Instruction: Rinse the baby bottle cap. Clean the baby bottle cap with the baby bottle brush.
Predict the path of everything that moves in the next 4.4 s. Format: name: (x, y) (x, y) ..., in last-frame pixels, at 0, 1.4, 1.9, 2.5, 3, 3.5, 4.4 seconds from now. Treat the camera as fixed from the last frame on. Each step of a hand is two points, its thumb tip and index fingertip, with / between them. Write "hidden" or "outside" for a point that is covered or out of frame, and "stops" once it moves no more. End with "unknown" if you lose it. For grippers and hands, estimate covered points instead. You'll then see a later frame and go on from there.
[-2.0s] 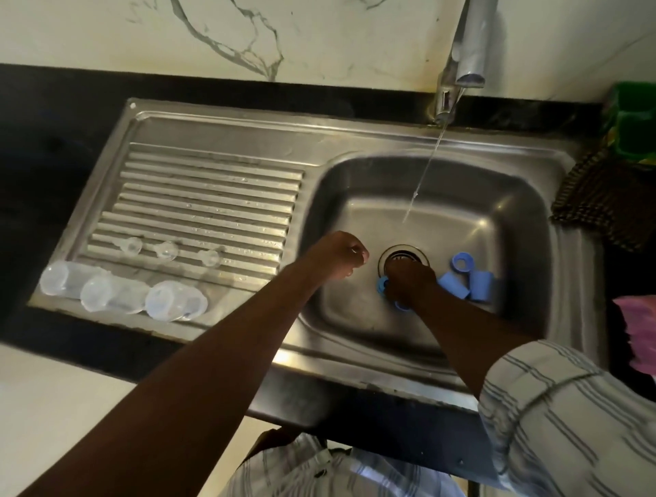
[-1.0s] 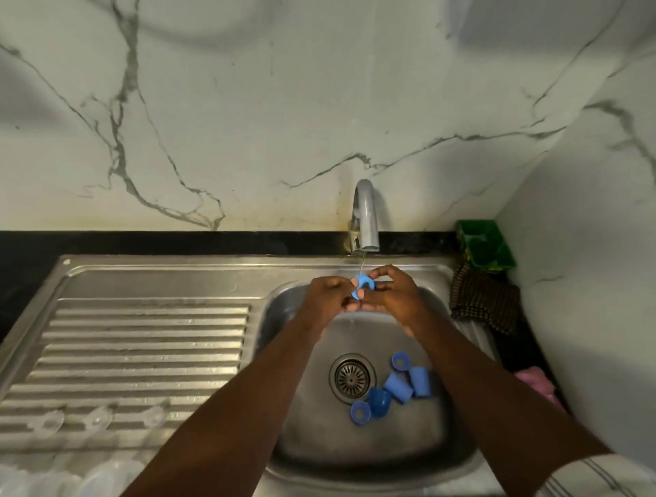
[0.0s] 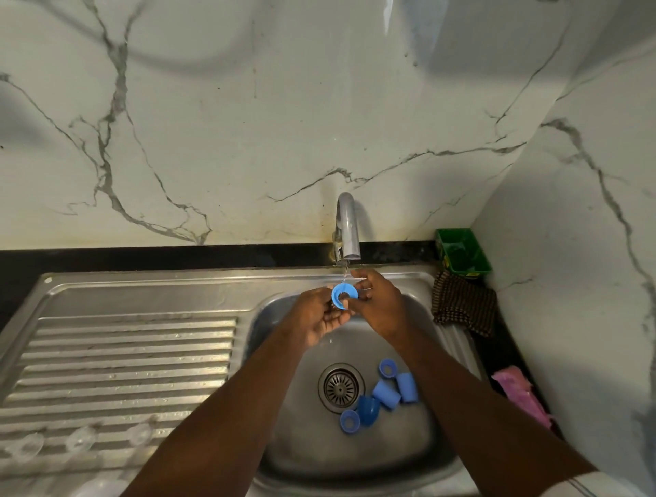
light blue bottle cap ring: (344, 296) (344, 306) (351, 306) (388, 376) (390, 376) (330, 367) (267, 353)
pink sponge bottle brush: (522, 396) (522, 396) (522, 396) (504, 379) (523, 402) (411, 332) (317, 321)
left hand: (337, 292)/(345, 294) (331, 300)/(336, 301) (360, 313)/(361, 307) (384, 361)/(393, 377) (378, 365)/(400, 376) (322, 371)/(332, 349) (259, 361)/(268, 335)
right hand: (342, 302)/(349, 280) (341, 322)/(344, 308) (353, 321)/(347, 303) (511, 404)/(508, 390) (574, 476)/(572, 466) (449, 407)/(451, 416) (326, 404)/(325, 411)

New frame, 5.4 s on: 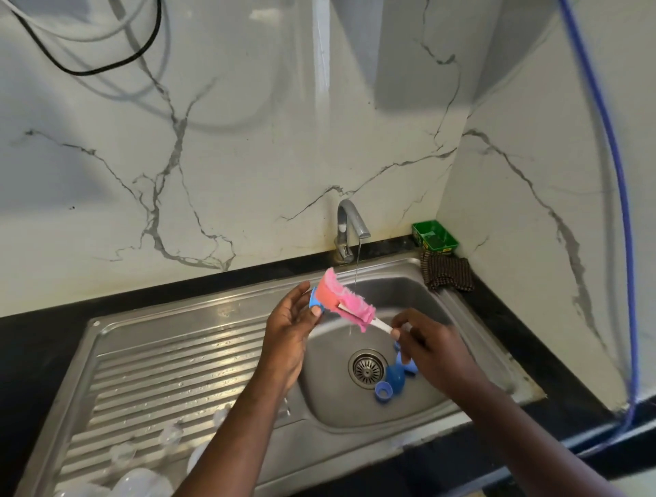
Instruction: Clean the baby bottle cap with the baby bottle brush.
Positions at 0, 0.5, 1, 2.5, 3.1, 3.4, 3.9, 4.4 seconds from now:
light blue bottle cap ring: (316, 300) (336, 297) (359, 293) (372, 283) (372, 292) (367, 297) (367, 301) (374, 304)
pink sponge bottle brush: (351, 306) (373, 302) (398, 292) (406, 297) (398, 292) (400, 303) (405, 302) (404, 297)
left hand: (319, 312)/(311, 288) (338, 311)/(328, 280) (359, 303)/(347, 270) (369, 279)/(374, 274) (358, 270)/(383, 275) (350, 271)/(381, 283) (352, 275)/(381, 292) (360, 275)/(387, 299)
right hand: (396, 332)/(395, 335) (422, 320)/(420, 318) (443, 310)/(440, 310) (449, 317)/(450, 317) (444, 314)/(438, 309) (448, 316)/(442, 313) (455, 308)/(446, 305) (453, 304)/(446, 302)

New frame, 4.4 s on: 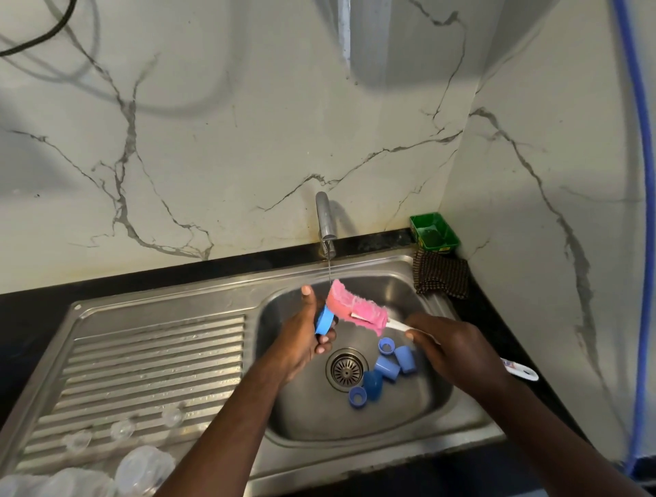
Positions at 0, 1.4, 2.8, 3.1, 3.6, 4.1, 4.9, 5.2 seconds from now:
light blue bottle cap ring: (325, 320) (309, 333) (333, 335) (327, 323) (315, 302) (291, 293) (256, 289) (266, 295)
pink sponge bottle brush: (364, 313) (372, 328) (362, 344) (353, 322) (348, 302) (330, 290) (293, 297) (304, 310)
left hand: (309, 287)/(344, 313) (324, 318)/(323, 329) (331, 312)/(352, 322) (326, 306)/(347, 316) (321, 311)/(320, 288) (297, 302)/(295, 278) (262, 307)/(261, 274) (270, 312)/(270, 280)
right hand: (412, 330)/(409, 324) (414, 353)/(404, 360) (364, 350)/(338, 316) (350, 323)/(358, 311) (345, 315)/(350, 296) (350, 294)/(352, 288) (322, 316)/(326, 306) (325, 322)/(333, 322)

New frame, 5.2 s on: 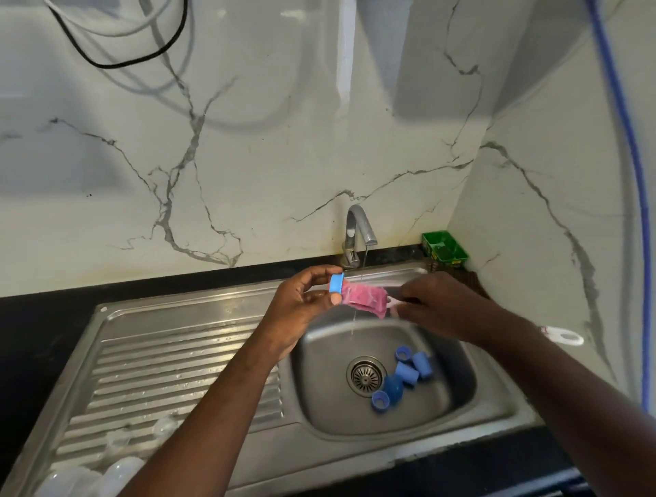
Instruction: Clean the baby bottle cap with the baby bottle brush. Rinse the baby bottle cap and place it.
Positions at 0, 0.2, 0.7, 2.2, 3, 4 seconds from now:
light blue bottle cap ring: (336, 285) (346, 285) (375, 273) (388, 310) (394, 339) (361, 273)
pink sponge bottle brush: (370, 299) (383, 294) (415, 274) (455, 320) (520, 332) (511, 326)
left hand: (341, 300)/(339, 272) (353, 299)/(349, 272) (383, 287)/(376, 261) (380, 311)/(388, 303) (386, 334)/(395, 335) (363, 280)/(359, 273)
right hand: (391, 308)/(396, 309) (408, 308)/(409, 300) (436, 284)/(440, 283) (470, 340)/(484, 339) (519, 348)/(525, 340) (359, 278)/(359, 269)

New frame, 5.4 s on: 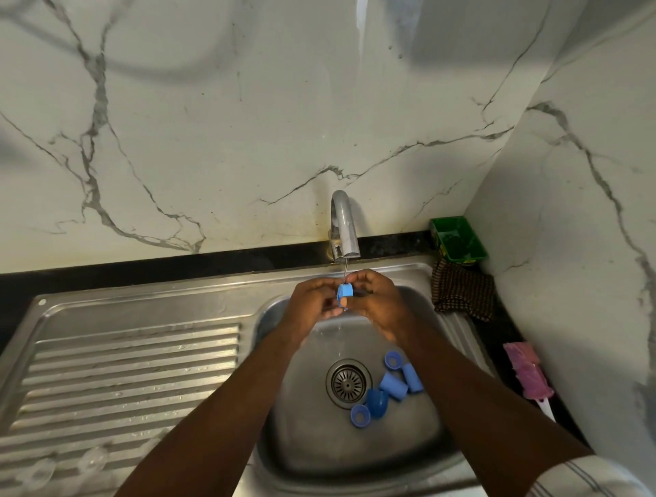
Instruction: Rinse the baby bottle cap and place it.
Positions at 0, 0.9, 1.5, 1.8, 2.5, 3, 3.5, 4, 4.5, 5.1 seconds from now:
light blue bottle cap ring: (344, 292) (341, 288) (342, 305) (345, 290) (338, 292) (353, 291) (335, 288) (355, 294) (338, 295) (349, 316)
left hand: (339, 287)/(342, 285) (326, 287)/(331, 286) (316, 301)/(321, 297) (331, 295)/(336, 292) (323, 289)/(329, 291) (344, 300)/(343, 289) (321, 284)/(325, 286) (345, 299)/(343, 290) (328, 290)/(329, 287) (346, 321)/(341, 306)
right hand: (341, 304)/(345, 284) (332, 301)/(337, 279) (341, 319)/(342, 298) (337, 295)/(341, 283) (331, 299)/(330, 292) (352, 299)/(350, 281) (336, 298)/(329, 288) (356, 304)/(355, 285) (330, 302)/(328, 300) (353, 307)/(347, 313)

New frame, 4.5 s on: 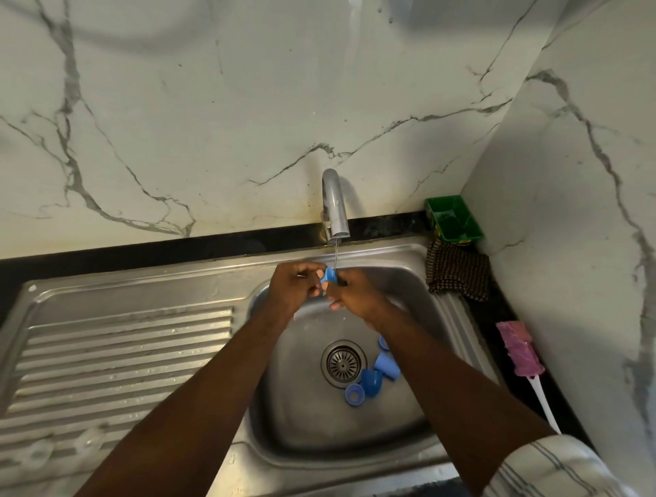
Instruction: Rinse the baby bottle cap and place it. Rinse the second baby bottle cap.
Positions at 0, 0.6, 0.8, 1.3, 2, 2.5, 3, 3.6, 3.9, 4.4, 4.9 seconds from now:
light blue bottle cap ring: (329, 277) (341, 297) (341, 307) (321, 329) (200, 378) (149, 389) (153, 388) (158, 387) stops
periwinkle bottle cap ring: (355, 395) (355, 395) (355, 395) (355, 395) (355, 395) (355, 395) (355, 395) (355, 395) (346, 366) (332, 317) (338, 273)
left hand: (319, 272)/(321, 269) (338, 302)/(333, 288) (347, 322)/(338, 303) (325, 341)/(316, 321) (154, 369)/(170, 349) (102, 388)/(105, 371) (195, 344)/(200, 334) (325, 361)/(324, 355) (318, 371)/(313, 364) (323, 322)/(323, 318) (334, 276)/(332, 267)
right hand: (322, 284)/(321, 282) (345, 288)/(339, 295) (347, 296)/(339, 304) (323, 345)/(317, 323) (214, 386)/(213, 363) (166, 392)/(159, 370) (295, 350)/(290, 346) (375, 394)/(359, 392) (367, 410)/(358, 408) (334, 319)/(333, 308) (337, 276)/(335, 263)

